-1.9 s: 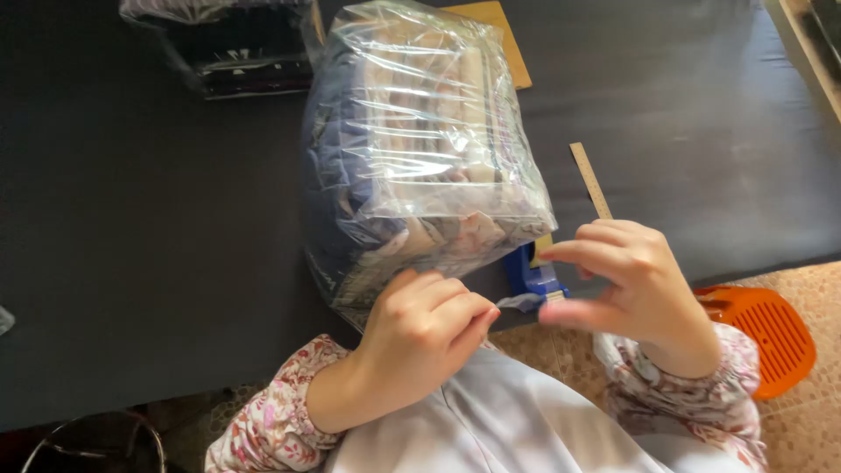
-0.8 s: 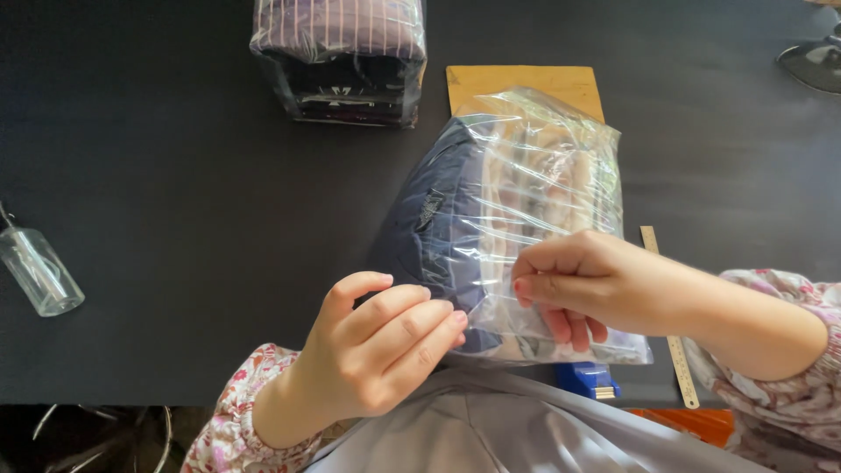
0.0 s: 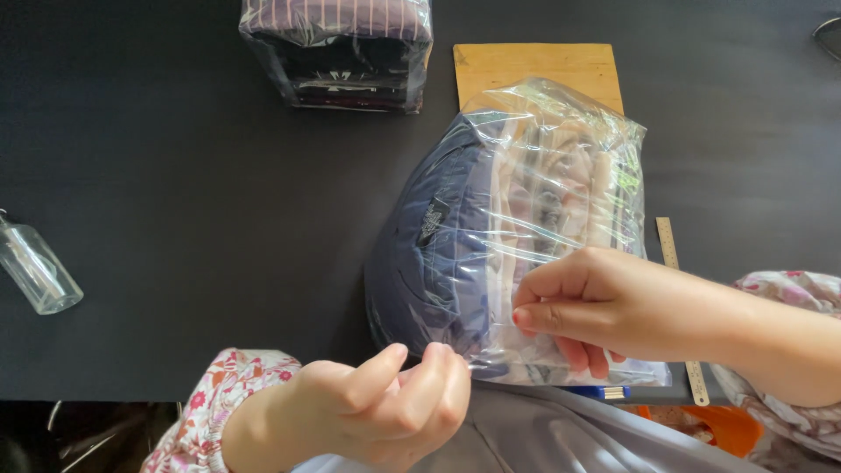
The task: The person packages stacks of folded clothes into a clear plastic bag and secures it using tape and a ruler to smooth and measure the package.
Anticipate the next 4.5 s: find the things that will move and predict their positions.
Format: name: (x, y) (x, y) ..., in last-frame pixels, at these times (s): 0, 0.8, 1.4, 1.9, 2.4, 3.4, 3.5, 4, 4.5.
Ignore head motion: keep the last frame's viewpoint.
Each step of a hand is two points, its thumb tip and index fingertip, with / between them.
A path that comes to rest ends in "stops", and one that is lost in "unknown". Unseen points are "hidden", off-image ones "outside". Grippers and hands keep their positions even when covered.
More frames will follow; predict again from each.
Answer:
clear plastic bag of folded blue and cream clothes: (506, 236) (510, 225) (510, 220) (524, 257) (549, 238) stops
left hand: (407, 358)/(440, 352) (462, 377)/(462, 347) (460, 364)/(453, 347) (450, 352)/(446, 345) (315, 331)/(304, 306) (316, 343)/(319, 343) (317, 343)/(320, 345) (332, 345)/(333, 343) (328, 367)/(319, 345)
right hand: (512, 314)/(527, 346) (506, 308)/(554, 335) (556, 334)/(514, 303) (633, 339)/(620, 285) (611, 369)/(608, 349) (622, 378)/(612, 378) (617, 382)/(610, 382) (617, 402)/(619, 411) (636, 397)/(640, 397)

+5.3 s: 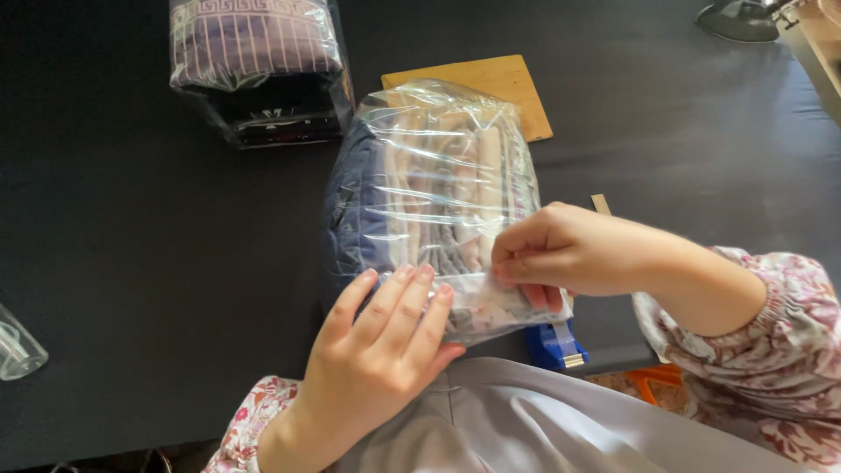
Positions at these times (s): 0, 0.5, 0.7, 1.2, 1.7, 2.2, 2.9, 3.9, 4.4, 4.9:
clear plastic bag of folded blue and cream clothes: (440, 210) (430, 203) (431, 209) (438, 214) (442, 230) (366, 250) (362, 269) (395, 283) (392, 295) (404, 273)
left hand: (455, 345)/(441, 289) (494, 354)/(458, 267) (495, 348)/(455, 269) (495, 333)/(452, 268) (339, 103)/(400, 124) (224, 247)/(263, 218) (231, 313)/(244, 278) (396, 408)/(400, 393) outside/(486, 441) (466, 331)/(437, 340)
right hand: (500, 271)/(503, 289) (497, 265)/(516, 287) (482, 265)/(509, 290) (510, 258)/(552, 238) (527, 314)/(559, 227) (467, 275)/(502, 204) (474, 296)/(469, 232) (519, 343)/(509, 332) (422, 346)/(366, 304) (564, 324)/(544, 345)

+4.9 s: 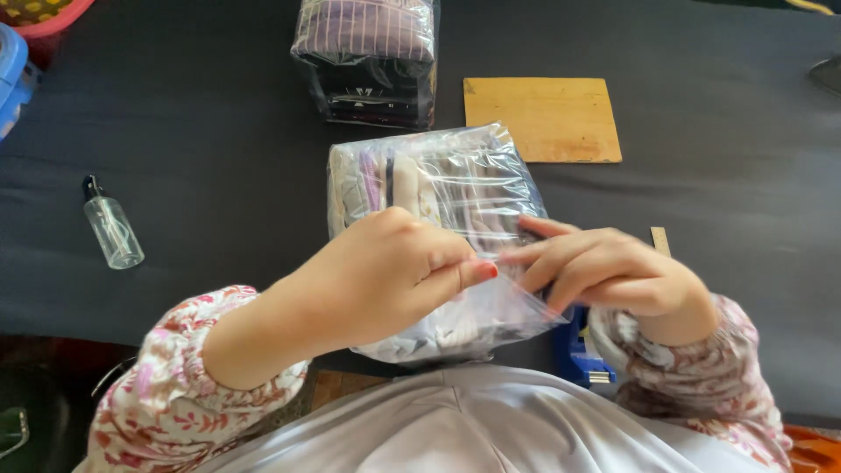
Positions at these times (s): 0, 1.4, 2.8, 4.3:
clear plastic bag of folded blue and cream clothes: (440, 230) (426, 287) (436, 266) (420, 247)
metal ruler: (660, 240) (522, 283) (441, 280) (422, 308)
left hand: (484, 275)/(456, 284) (451, 250)/(435, 252) (464, 267)/(440, 275) (425, 292)/(408, 311)
right hand: (582, 302)/(558, 317) (565, 283)/(525, 265) (554, 280)/(525, 242) (503, 314)/(492, 287)

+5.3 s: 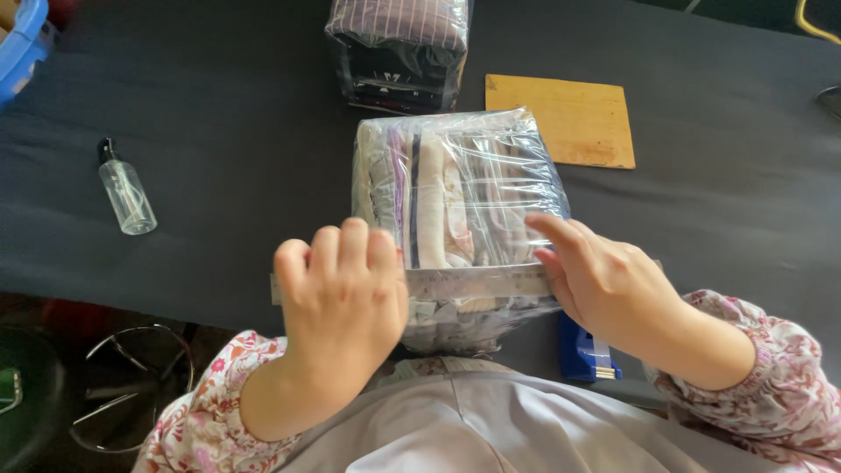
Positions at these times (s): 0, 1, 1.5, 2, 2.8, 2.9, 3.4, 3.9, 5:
clear plastic bag of folded blue and cream clothes: (460, 223) (458, 217) (453, 216) (438, 215) (449, 218) (448, 219) (452, 211) (435, 215) (431, 218)
metal ruler: (420, 284) (597, 277) (678, 265) stops
left hand: (388, 249)/(378, 256) (496, 318)/(490, 272) (497, 317)/(477, 270) (479, 320)/(446, 274) (461, 327)/(434, 281) (456, 333)/(433, 281) (491, 324)/(448, 267) (527, 342)/(470, 241) (531, 359)/(472, 254)
right hand: (540, 262)/(541, 224) (681, 231)/(669, 208) (713, 315)/(716, 316) (610, 357)/(602, 345) (610, 382)/(607, 392) (610, 384)/(614, 400) (604, 376)/(609, 382) (674, 317)/(679, 329) (545, 265)/(605, 254)

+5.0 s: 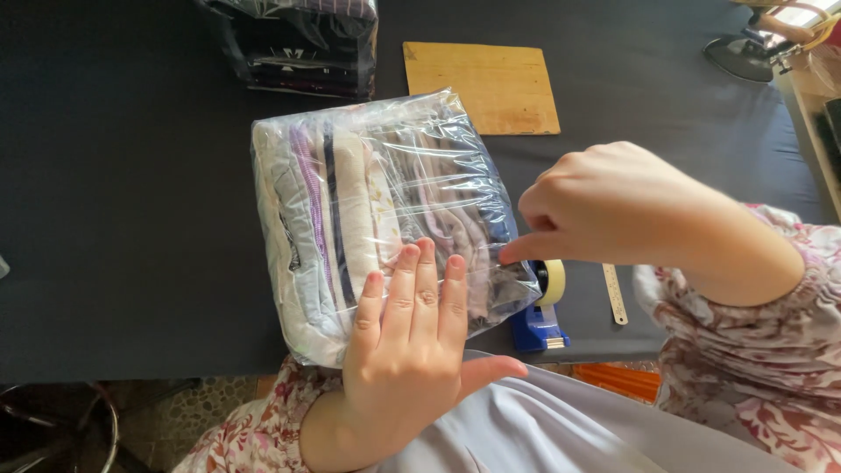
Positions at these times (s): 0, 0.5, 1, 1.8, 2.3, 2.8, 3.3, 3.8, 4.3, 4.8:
clear plastic bag of folded blue and cream clothes: (392, 223) (402, 226) (412, 235) (403, 234) (352, 240) (344, 248) (391, 231) (372, 224) (359, 219) (361, 214)
left hand: (520, 363)/(444, 260) (528, 356)/(458, 258) (414, 346)/(394, 292) (351, 379)/(352, 344) (261, 378)/(263, 373) (249, 389)/(254, 381) (333, 374)/(337, 335) (336, 372)/(321, 349) (293, 350)/(306, 359) (290, 349)/(291, 357)
right hand: (516, 258)/(570, 239) (569, 302)/(549, 255) (470, 347)/(475, 271) (580, 339)/(578, 327) (590, 361)/(579, 361) (579, 380)/(580, 389) (643, 327)/(636, 336) (380, 302)/(401, 321) (372, 299)/(392, 310) (356, 301)/(392, 290)

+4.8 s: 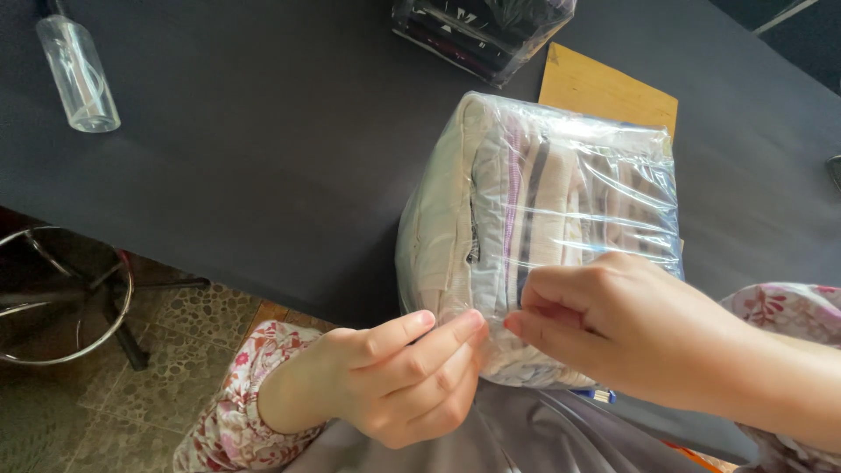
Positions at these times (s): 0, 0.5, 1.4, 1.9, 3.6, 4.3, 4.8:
clear plastic bag of folded blue and cream clothes: (539, 236) (537, 234) (572, 255) (572, 255) (572, 255) (551, 242) (536, 247)
left hand: (460, 354)/(454, 361) (462, 351)/(453, 357) (465, 381)/(458, 373) (562, 461)/(567, 349) unknown
right hand: (517, 326)/(551, 328) (511, 322)/(569, 330) (724, 406)/(768, 416) (604, 391)/(606, 373) (610, 415)/(613, 417) (726, 399)/(718, 416) (592, 330)/(607, 359)

